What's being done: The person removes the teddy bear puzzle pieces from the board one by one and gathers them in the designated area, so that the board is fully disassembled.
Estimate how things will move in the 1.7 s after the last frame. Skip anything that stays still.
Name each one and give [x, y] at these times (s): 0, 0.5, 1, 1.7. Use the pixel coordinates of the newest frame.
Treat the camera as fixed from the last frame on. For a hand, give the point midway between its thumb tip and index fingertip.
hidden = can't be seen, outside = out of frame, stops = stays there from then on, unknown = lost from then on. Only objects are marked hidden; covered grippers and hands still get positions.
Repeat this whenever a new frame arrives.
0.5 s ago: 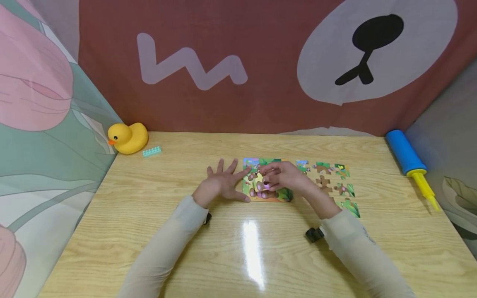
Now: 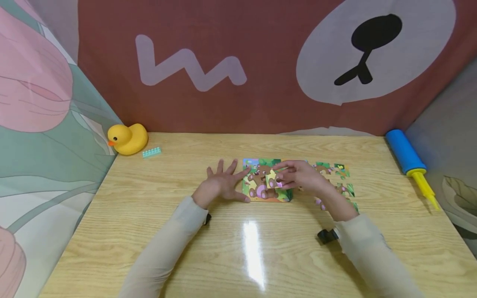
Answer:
yellow and pink teddy bear puzzle piece: [274, 180] [300, 178] [310, 190] [310, 201]
right hand: [279, 173] [305, 173] [317, 183] [315, 193]

